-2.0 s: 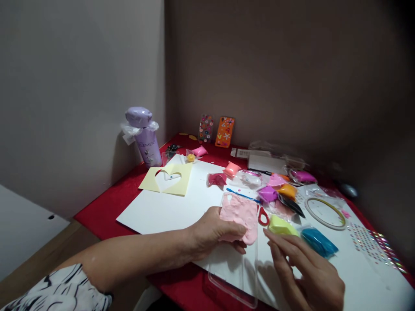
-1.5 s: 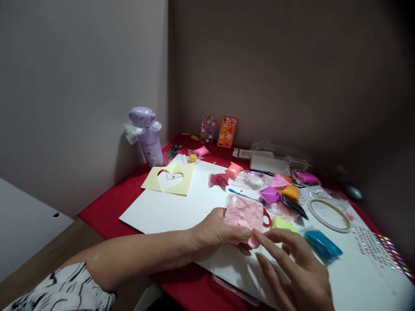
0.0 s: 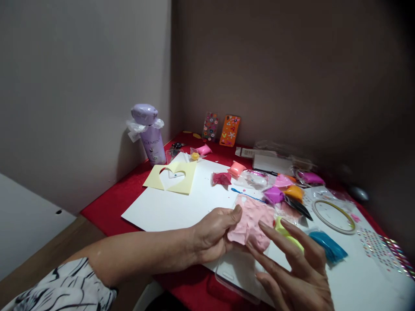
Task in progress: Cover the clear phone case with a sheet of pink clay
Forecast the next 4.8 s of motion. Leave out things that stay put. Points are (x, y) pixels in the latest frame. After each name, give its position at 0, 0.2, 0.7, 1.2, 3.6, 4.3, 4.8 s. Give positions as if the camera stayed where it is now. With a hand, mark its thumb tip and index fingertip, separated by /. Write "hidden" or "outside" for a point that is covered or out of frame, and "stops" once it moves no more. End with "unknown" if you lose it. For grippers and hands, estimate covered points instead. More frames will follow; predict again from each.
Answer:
right hand: (264, 266)/(254, 245) (277, 266)/(261, 244) (268, 266)/(257, 241) (275, 278)/(257, 247) (277, 270)/(260, 246) (272, 276)/(252, 248) (269, 269)/(253, 240)

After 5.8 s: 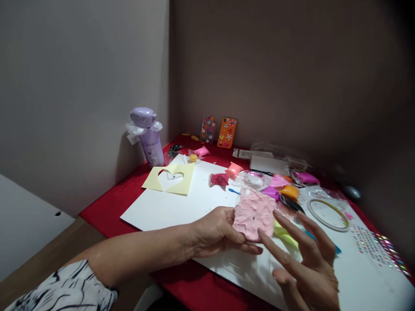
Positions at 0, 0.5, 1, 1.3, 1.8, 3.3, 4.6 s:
clear phone case: (250, 237) (251, 238) (252, 237) (254, 241) (253, 243) (257, 247) (258, 252)
pink clay sheet: (254, 215) (256, 217) (257, 217) (260, 222) (260, 222) (263, 227) (264, 230)
left hand: (253, 249)/(266, 225) (252, 251)/(266, 229) (243, 252)/(264, 225) (244, 259)/(269, 233) (242, 257)/(269, 232) (247, 262)/(270, 234) (246, 264)/(275, 233)
right hand: (274, 266)/(261, 235) (273, 275)/(257, 239) (267, 286)/(255, 248) (270, 267)/(259, 235) (271, 278)/(253, 244) (285, 252)/(272, 226) (279, 256)/(268, 231)

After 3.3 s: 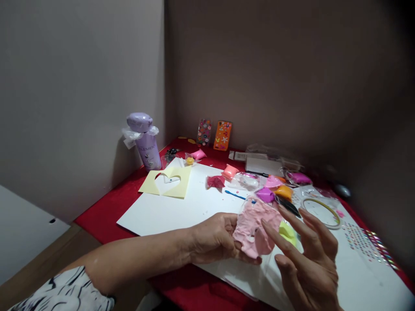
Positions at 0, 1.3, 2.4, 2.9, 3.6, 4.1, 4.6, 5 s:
clear phone case: (251, 247) (252, 251) (251, 249) (252, 251) (253, 251) (254, 260) stops
pink clay sheet: (257, 227) (258, 230) (258, 228) (258, 230) (258, 230) (260, 237) stops
left hand: (242, 262)/(263, 234) (241, 264)/(268, 233) (241, 261)/(267, 236) (242, 263)/(267, 235) (243, 264)/(268, 235) (241, 271)/(273, 228) (244, 272)/(274, 225) (238, 267)/(272, 228)
right hand: (278, 251)/(266, 226) (272, 255)/(261, 231) (278, 253)/(266, 230) (274, 251)/(265, 230) (274, 249)/(265, 228) (281, 246)/(270, 224) (278, 248)/(269, 225) (290, 245)/(278, 223)

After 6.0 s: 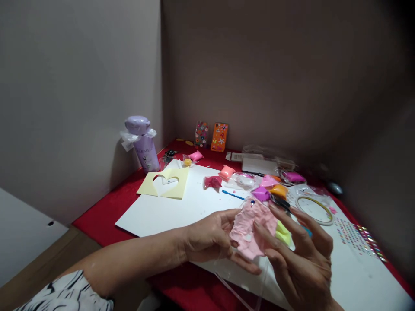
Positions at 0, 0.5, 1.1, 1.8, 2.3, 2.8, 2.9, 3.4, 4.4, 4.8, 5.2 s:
clear phone case: (247, 251) (246, 246) (247, 246) (246, 245) (246, 244) (245, 242) (246, 242) (246, 241) (244, 233) (245, 238) (245, 237)
pink clay sheet: (253, 230) (251, 226) (253, 225) (251, 225) (251, 223) (250, 221) (251, 221) (251, 220) (248, 215) (250, 220) (250, 219)
left hand: (235, 259)/(264, 219) (236, 257)/(262, 230) (238, 259)/(261, 235) (236, 257)/(260, 234) (236, 256)/(261, 231) (236, 253)/(261, 228) (236, 253)/(261, 229) (236, 254)/(260, 228) (234, 248)/(258, 223) (238, 252)/(256, 227) (239, 251)/(256, 227)
right hand: (272, 244)/(261, 227) (267, 246)/(257, 230) (248, 262)/(244, 234) (262, 249)/(255, 230) (262, 245)/(256, 226) (262, 250)/(256, 232) (260, 252)/(254, 233) (261, 247)/(254, 228) (261, 262)/(250, 237) (260, 258)/(252, 235) (256, 255)/(249, 232)

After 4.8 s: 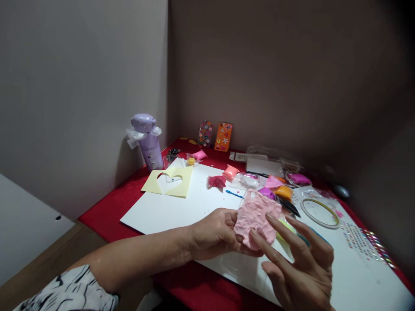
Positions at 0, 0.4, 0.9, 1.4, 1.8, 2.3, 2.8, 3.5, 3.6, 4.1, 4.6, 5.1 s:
clear phone case: (251, 238) (251, 238) (251, 239) (250, 238) (248, 234) (245, 227) (246, 225) (246, 224) (245, 225) (244, 222) (247, 228) (246, 226)
pink clay sheet: (257, 220) (256, 220) (256, 221) (255, 219) (253, 215) (250, 209) (250, 206) (249, 206) (249, 206) (247, 203) (251, 209) (250, 207)
left hand: (244, 252)/(263, 228) (245, 251)/(262, 228) (243, 253)/(264, 229) (242, 252)/(264, 229) (241, 245)/(258, 222) (237, 242)/(260, 213) (236, 240)/(260, 211) (235, 240)/(258, 210) (235, 240)/(258, 209) (233, 237)/(255, 204) (235, 242)/(260, 213) (235, 240)/(259, 210)
right hand: (267, 260)/(258, 236) (263, 256)/(255, 233) (253, 259)/(250, 234) (261, 254)/(255, 233) (274, 248)/(264, 228) (269, 255)/(260, 232) (278, 248)/(267, 227) (277, 246)/(268, 225) (276, 245)/(266, 224) (274, 249)/(266, 231) (279, 247)/(269, 226) (281, 249)/(269, 229)

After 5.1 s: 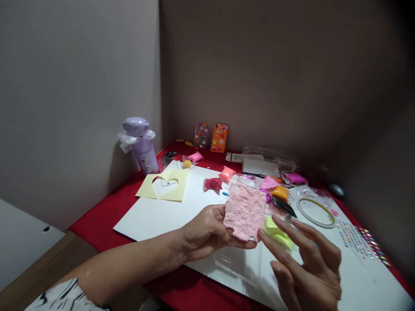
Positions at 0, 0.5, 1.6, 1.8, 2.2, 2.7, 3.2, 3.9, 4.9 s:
clear phone case: (242, 232) (243, 232) (239, 225) (240, 225) (240, 225) (239, 225) (238, 223) (239, 220) (248, 237)
pink clay sheet: (246, 212) (246, 213) (241, 206) (242, 207) (242, 206) (241, 207) (240, 206) (239, 202) (254, 213)
left hand: (231, 246)/(254, 214) (231, 248)/(254, 216) (229, 241)/(250, 207) (229, 243)/(252, 209) (229, 242)/(249, 206) (228, 240)/(248, 206) (229, 238)/(248, 205) (234, 237)/(247, 205) (262, 255)/(269, 234)
right hand: (277, 254)/(265, 234) (266, 263)/(258, 237) (267, 264)/(258, 239) (260, 265)/(255, 236) (267, 264)/(259, 242) (272, 262)/(261, 238) (271, 269)/(261, 243) (259, 248)/(256, 245) (261, 259)/(253, 230)

